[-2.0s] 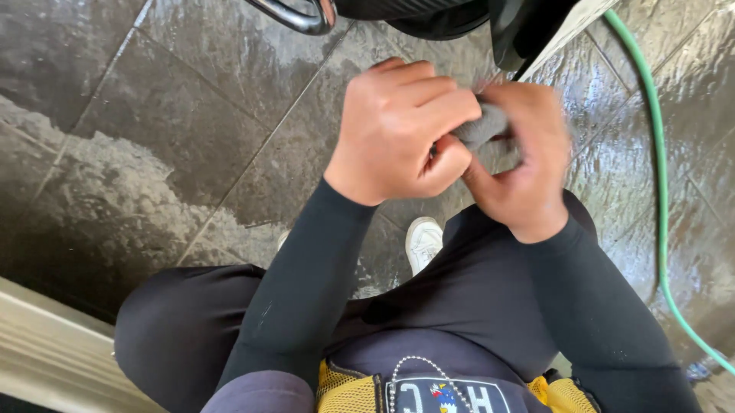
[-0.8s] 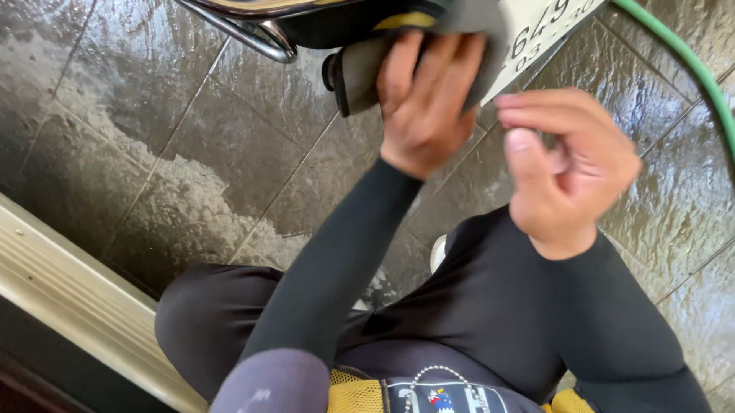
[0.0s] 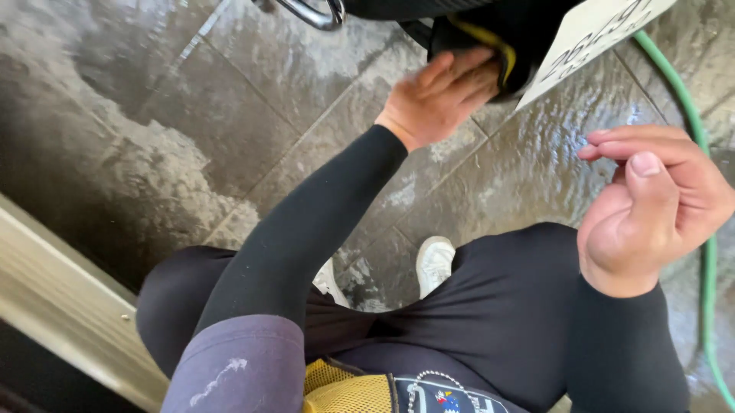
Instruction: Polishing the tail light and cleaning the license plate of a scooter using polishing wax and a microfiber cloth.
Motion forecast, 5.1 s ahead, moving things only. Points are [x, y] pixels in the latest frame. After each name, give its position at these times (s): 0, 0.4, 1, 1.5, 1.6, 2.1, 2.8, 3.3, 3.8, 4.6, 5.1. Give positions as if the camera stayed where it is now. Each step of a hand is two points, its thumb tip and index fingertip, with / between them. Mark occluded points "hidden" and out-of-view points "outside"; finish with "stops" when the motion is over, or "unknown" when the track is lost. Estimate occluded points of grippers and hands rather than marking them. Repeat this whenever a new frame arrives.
gray microfiber cloth: [477, 48] [477, 49] [502, 43] [519, 14] [513, 21] [484, 63] [528, 22] [528, 25] [529, 18] [411, 201] [474, 174]
left hand: [474, 94]/[491, 75] [493, 96]/[512, 77] [475, 89]/[495, 53] [494, 66]/[537, 12] [493, 69]/[531, 27] [491, 98]/[508, 83] [517, 76]/[547, 37] [526, 75]/[543, 51] [512, 76]/[546, 26] [359, 161]/[386, 162] [440, 133]/[455, 107]
right hand: [646, 159]/[612, 159] [629, 155]/[602, 157] [623, 154]/[587, 154] [587, 114]/[555, 121] [577, 104]/[544, 113] [607, 94]/[565, 109] [646, 128]/[606, 145] [662, 140]/[619, 163] [664, 143]/[617, 164] [583, 149]/[544, 117] [501, 201]/[462, 129]

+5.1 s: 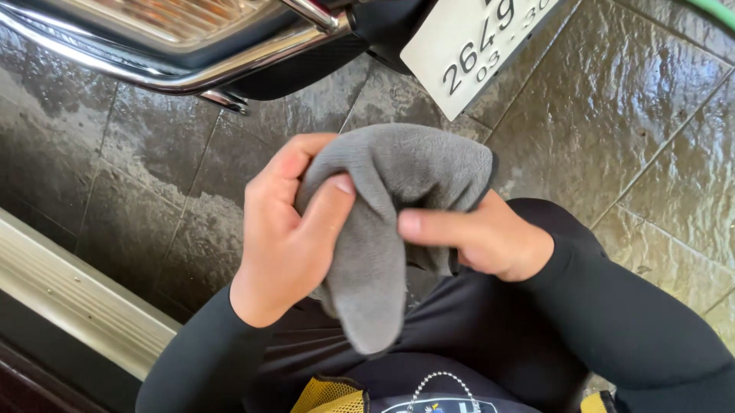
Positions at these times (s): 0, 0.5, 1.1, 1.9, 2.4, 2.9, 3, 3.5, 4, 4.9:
gray microfiber cloth: [390, 206] [417, 141] [454, 51] outside outside outside outside outside [515, 81] outside
left hand: [339, 183]/[346, 157] [340, 216]/[325, 168] [327, 205]/[322, 181] outside outside outside outside outside [485, 35]/outside [441, 209]/[396, 143]

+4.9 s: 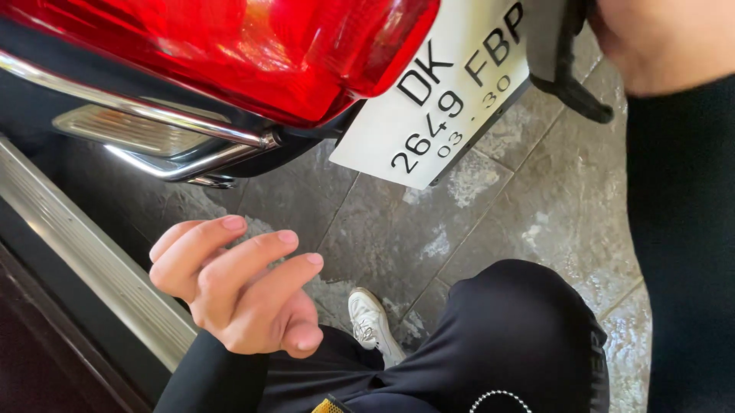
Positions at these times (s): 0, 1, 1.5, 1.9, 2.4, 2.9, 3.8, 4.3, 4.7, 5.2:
gray microfiber cloth: [554, 46] [415, 109] [525, 40] [576, 44] [592, 21] [470, 32] outside outside [554, 7] [573, 40]
left hand: [308, 330]/[312, 247] [322, 340]/[337, 252] [336, 326]/[352, 245] [323, 316]/[339, 243] [300, 301]/[325, 235] [305, 296]/[328, 229] [298, 272]/[323, 214] [318, 282]/[343, 219] [310, 284]/[335, 224] [280, 295]/[313, 235]
right hand: [539, 47]/[522, 19] [425, 92]/[410, 27] [535, 3]/outside outside [590, 16]/[582, 16] [461, 40]/outside [430, 93]/[419, 41] outside [528, 4]/[515, 13] outside

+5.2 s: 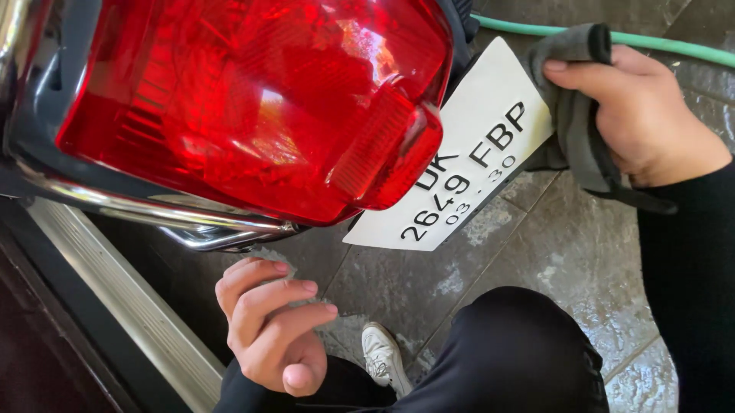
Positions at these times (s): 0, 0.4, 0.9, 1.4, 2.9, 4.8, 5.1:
gray microfiber cloth: [577, 109] [576, 134] [464, 192] [413, 193] [435, 180] hidden [581, 110]
left hand: [298, 369]/[328, 298] [290, 389]/[325, 311] [283, 398]/[323, 322] outside/[312, 379] outside/[278, 388] [301, 350]/[338, 326] [307, 339]/[350, 316]
right hand: [563, 70]/[546, 59] [611, 86]/[565, 75] [467, 208]/[444, 176] [408, 255]/[382, 211] [424, 236]/[422, 220] unknown

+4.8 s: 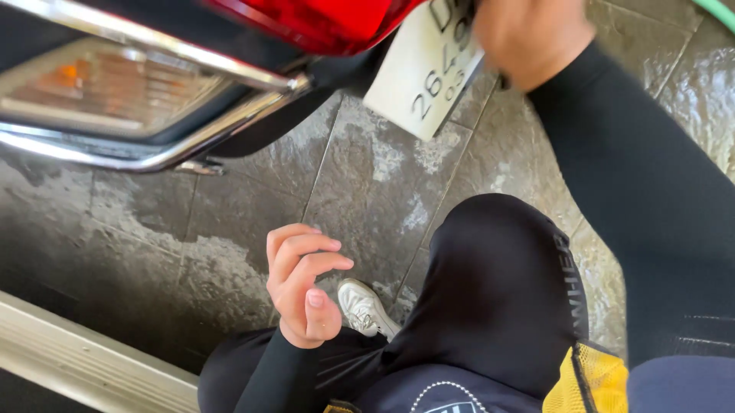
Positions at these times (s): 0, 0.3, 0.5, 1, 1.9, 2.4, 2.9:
gray microfiber cloth: hidden [526, 6] outside [548, 90] hidden hidden hidden
left hand: [319, 283]/[345, 257] [332, 259]/[360, 238] [324, 259]/[362, 234] [167, 371]/[254, 323] unknown

